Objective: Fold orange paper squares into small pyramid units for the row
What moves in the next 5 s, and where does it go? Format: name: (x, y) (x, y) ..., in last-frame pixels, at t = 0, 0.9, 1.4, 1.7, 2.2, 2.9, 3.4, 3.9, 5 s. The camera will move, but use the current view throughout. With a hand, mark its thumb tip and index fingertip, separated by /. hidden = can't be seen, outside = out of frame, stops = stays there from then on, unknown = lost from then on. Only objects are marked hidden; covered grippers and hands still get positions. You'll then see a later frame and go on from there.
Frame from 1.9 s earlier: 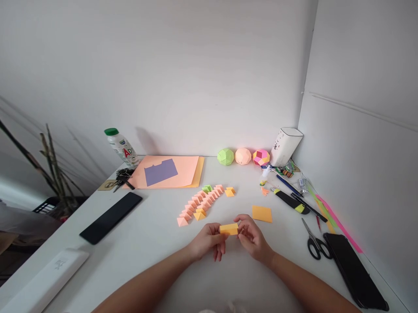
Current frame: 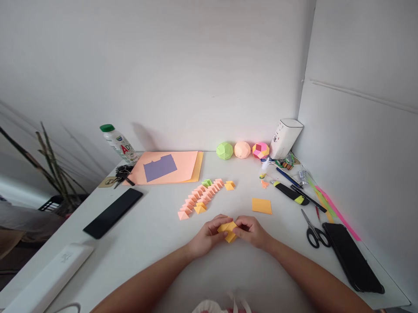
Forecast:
left hand: (228, 232)/(234, 221) (232, 230)/(239, 228) (233, 231)/(239, 232) (234, 232)/(237, 237) (233, 229)/(237, 235) (232, 229)/(233, 227) (231, 227)/(229, 229) (231, 225)/(227, 231) (231, 230)/(227, 232)
right hand: (234, 229)/(239, 234) (235, 226)/(236, 224) (235, 225)/(235, 226) (235, 225)/(235, 227) (238, 221)/(235, 226) (233, 228)/(230, 228) (233, 228)/(230, 229) (234, 227)/(230, 230) (234, 231)/(235, 235)

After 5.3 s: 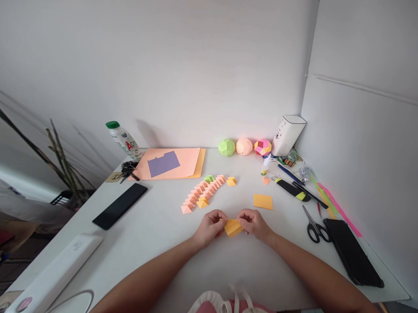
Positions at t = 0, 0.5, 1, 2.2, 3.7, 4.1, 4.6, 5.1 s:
left hand: (228, 219)/(224, 223) (225, 214)/(222, 220) (228, 215)/(226, 212) (228, 223)/(233, 213) (231, 223)/(235, 228) (231, 223)/(237, 224) (232, 224)/(235, 229) (231, 223)/(233, 231)
right hand: (239, 221)/(241, 225) (238, 219)/(241, 222) (239, 215)/(238, 219) (235, 222)/(237, 226) (237, 220)/(235, 217) (236, 221)/(235, 220) (236, 220)/(236, 222) (237, 218)/(238, 220)

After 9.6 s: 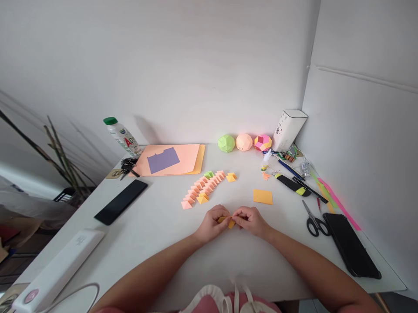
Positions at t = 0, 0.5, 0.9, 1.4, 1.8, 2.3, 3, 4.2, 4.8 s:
creased orange paper square: (231, 223) (232, 223) (232, 220) (232, 220) (231, 220) (232, 214) (232, 214) (231, 218) (231, 211)
left hand: (230, 218)/(231, 222) (232, 219)/(232, 224) (228, 215)/(227, 222) (228, 216)/(226, 223) (224, 215)/(220, 220) (226, 210)/(227, 216) (226, 211)/(225, 217) (231, 219)/(229, 212) (227, 212)/(227, 215)
right hand: (234, 218)/(234, 221) (236, 219)/(236, 222) (241, 215)/(243, 217) (237, 215)/(237, 221) (239, 213)/(240, 220) (237, 213)/(243, 218) (237, 215)/(242, 219) (235, 216)/(240, 219) (236, 214)/(237, 216)

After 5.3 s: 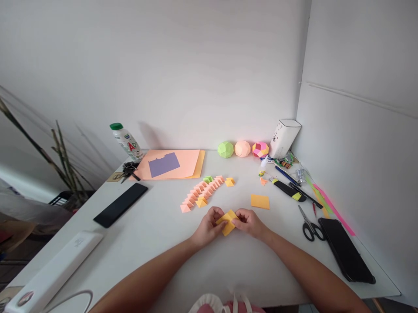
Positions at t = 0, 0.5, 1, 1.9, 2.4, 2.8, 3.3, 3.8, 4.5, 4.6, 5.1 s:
left hand: (228, 220)/(222, 216) (228, 224)/(232, 215) (226, 221)/(230, 214) (227, 223)/(232, 215) (229, 223)/(232, 227) (228, 223)/(231, 228) (228, 225)/(230, 232) (227, 224)/(234, 217) (227, 224)/(235, 220) stops

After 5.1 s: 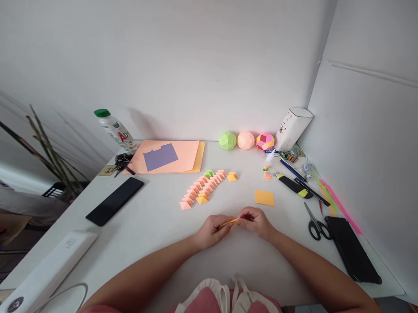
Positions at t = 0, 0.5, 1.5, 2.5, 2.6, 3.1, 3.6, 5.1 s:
left hand: (230, 225)/(239, 221) (232, 224)/(240, 222) (232, 223)/(235, 232) (233, 223)/(236, 230) (233, 223)/(237, 231) (233, 223)/(237, 230) (232, 223)/(236, 230) (232, 222)/(235, 220)

